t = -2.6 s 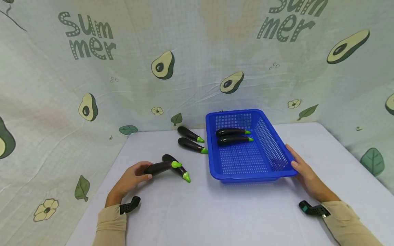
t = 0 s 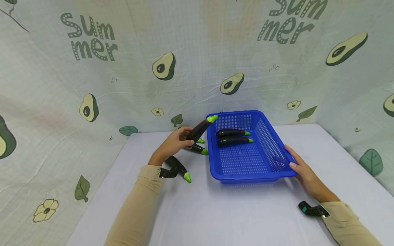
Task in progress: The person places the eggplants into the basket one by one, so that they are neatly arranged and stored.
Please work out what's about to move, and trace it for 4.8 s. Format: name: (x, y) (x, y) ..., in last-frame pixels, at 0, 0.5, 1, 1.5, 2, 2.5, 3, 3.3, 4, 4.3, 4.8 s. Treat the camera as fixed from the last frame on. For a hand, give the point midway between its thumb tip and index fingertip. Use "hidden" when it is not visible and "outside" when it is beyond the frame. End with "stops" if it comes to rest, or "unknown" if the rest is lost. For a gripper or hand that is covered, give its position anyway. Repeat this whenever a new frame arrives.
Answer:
dark purple eggplant with green stem: (199, 130) (207, 123) (215, 121) (226, 119) (234, 121) (239, 126) (241, 129) (241, 131) (243, 135) (243, 136) (242, 138)
left hand: (195, 137) (203, 132) (210, 128) (221, 125) (228, 129) (231, 132) (233, 134) (233, 135) (235, 138) (235, 139) (235, 141)

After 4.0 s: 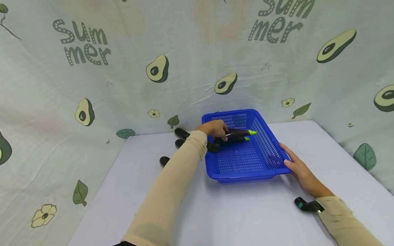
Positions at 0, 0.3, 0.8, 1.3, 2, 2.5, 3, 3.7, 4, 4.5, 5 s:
dark purple eggplant with green stem: (237, 135) (237, 135) (237, 138) (235, 145) (232, 148) stops
dark purple eggplant with green stem: (166, 162) (166, 162) (166, 162) (166, 162) (166, 162) (166, 162) (166, 162) (166, 162) (166, 162) (166, 162) (173, 167)
left hand: (230, 137) (230, 138) (230, 140) (228, 139) (222, 125) (210, 128) (200, 136) (181, 147) (172, 151) (164, 159) (167, 165)

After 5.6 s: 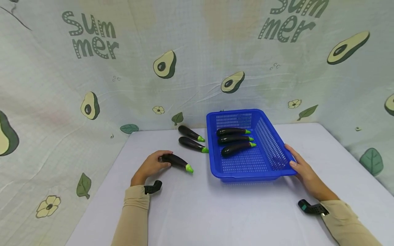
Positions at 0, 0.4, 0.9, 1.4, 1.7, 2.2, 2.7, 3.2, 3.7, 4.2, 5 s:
dark purple eggplant with green stem: (175, 161) (177, 154) (180, 150) (186, 142) (193, 137) (205, 128) (216, 125) (229, 124) (240, 131) (245, 139) (247, 146)
left hand: (171, 160) (171, 156) (172, 154) (178, 148) (185, 144) (199, 135) (210, 132) (223, 130) (233, 136) (237, 144) (241, 151)

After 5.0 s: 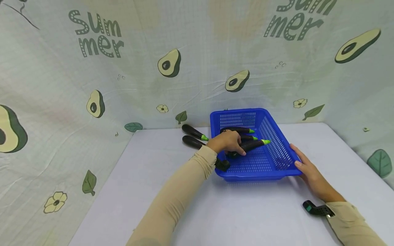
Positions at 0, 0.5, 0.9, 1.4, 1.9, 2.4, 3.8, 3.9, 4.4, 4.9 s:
dark purple eggplant with green stem: (251, 146) (248, 156) stops
left hand: (246, 151) (244, 143) (227, 129) (216, 129) (205, 132) (198, 138) (196, 145) (195, 145) (194, 145) (190, 144)

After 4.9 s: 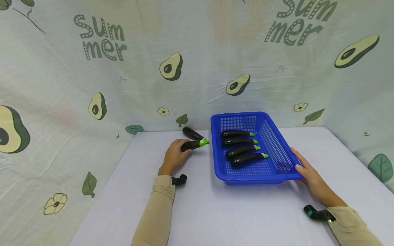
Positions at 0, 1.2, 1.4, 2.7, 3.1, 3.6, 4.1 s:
dark purple eggplant with green stem: (193, 145) (187, 137) (186, 136) (199, 128) (208, 131) (219, 135) (227, 136)
left hand: (191, 146) (186, 138) (186, 137) (198, 131) (208, 135) (217, 138) (224, 138)

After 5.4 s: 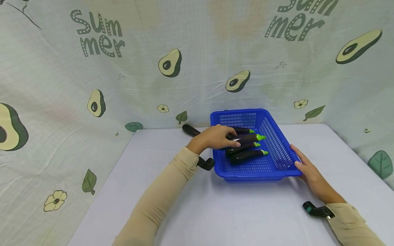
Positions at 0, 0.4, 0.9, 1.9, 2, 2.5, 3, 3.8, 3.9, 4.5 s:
dark purple eggplant with green stem: (243, 140) (248, 148) (250, 152) (249, 156) (244, 162) (244, 170) stops
left hand: (241, 142) (246, 148) (246, 154) (246, 158) (245, 157) (234, 135) (220, 127) (202, 127) (200, 128) (192, 129)

